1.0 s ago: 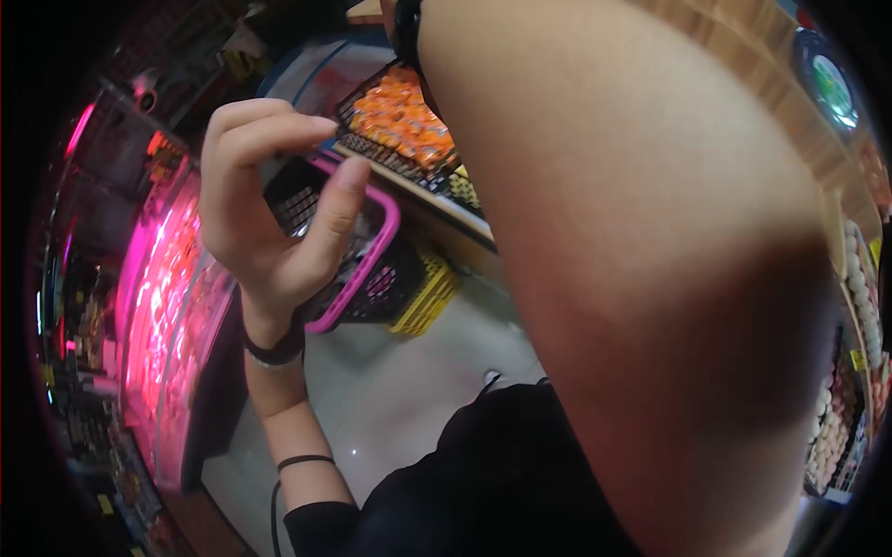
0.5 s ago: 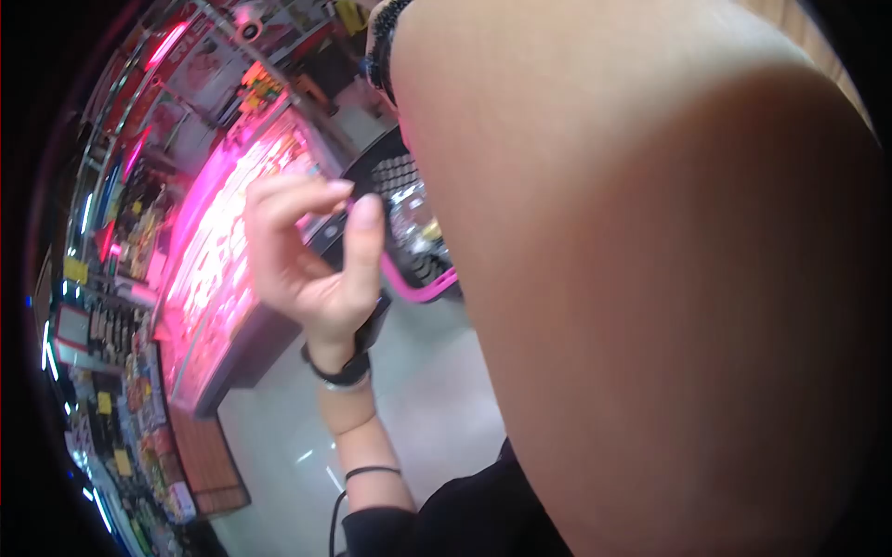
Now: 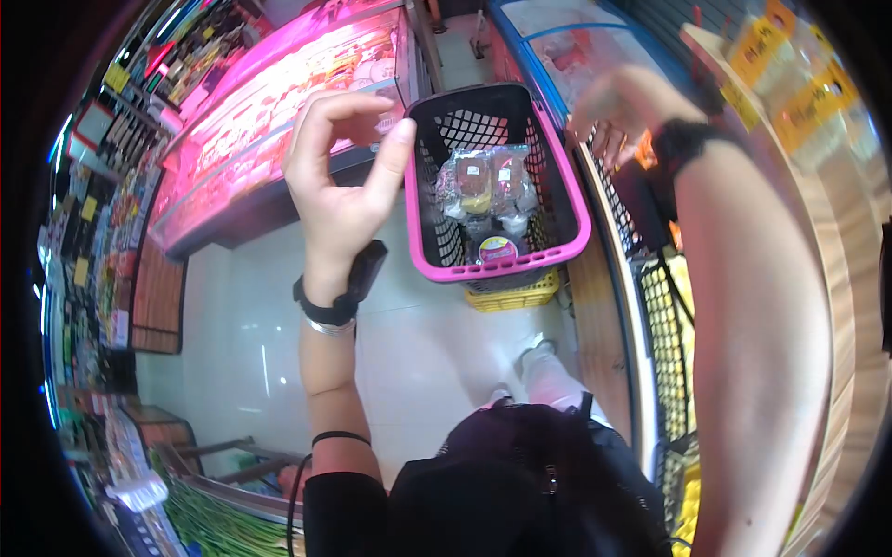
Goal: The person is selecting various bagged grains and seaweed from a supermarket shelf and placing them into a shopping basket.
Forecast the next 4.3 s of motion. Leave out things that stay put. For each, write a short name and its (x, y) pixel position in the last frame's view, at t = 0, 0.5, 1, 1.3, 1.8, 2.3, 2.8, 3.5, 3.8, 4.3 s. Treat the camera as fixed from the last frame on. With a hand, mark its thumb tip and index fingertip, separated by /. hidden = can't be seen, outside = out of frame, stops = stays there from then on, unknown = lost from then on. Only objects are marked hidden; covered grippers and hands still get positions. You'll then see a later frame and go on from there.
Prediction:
round seaweed pack with purple and yellow label: (498, 252) (498, 252) (498, 252) (498, 252) (498, 252) (498, 252) (497, 256) (487, 238) (476, 232) (477, 185)
left hand: (405, 127)/(382, 109) (418, 150)/(408, 137) (410, 156)/(410, 150) (408, 162)/(409, 158) (417, 182)/(416, 178) (469, 187)/(468, 190) (484, 249)/(459, 255) (490, 233)/(487, 241) (472, 214)/(472, 221) (455, 188)/(445, 175)
right hand: (572, 143)/(577, 148) (498, 161)/(505, 163) (485, 180)/(489, 184) (472, 174)/(489, 179) (454, 177)/(484, 170) (496, 229)/(504, 231) (512, 251)/(532, 252) (500, 242)/(505, 240) (482, 233)/(489, 232) (505, 193)/(520, 175)

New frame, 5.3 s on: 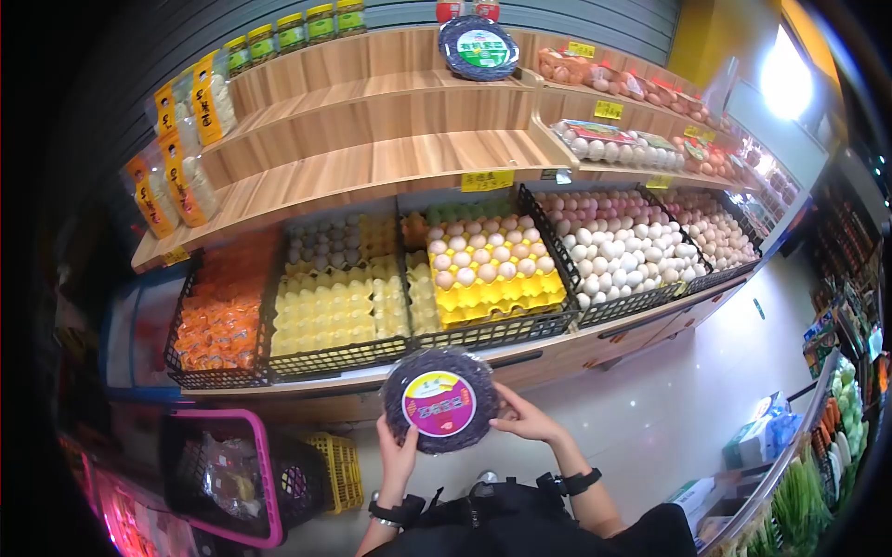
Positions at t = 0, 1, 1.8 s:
round seaweed pack with purple and yellow label: (439, 401) (528, 114) (493, 101)
left hand: (412, 428)/(390, 408) (495, 120)/(485, 100) (468, 106)/(451, 112)
right hand: (491, 425)/(491, 385) (556, 141)/(567, 117) (519, 120)/(519, 117)

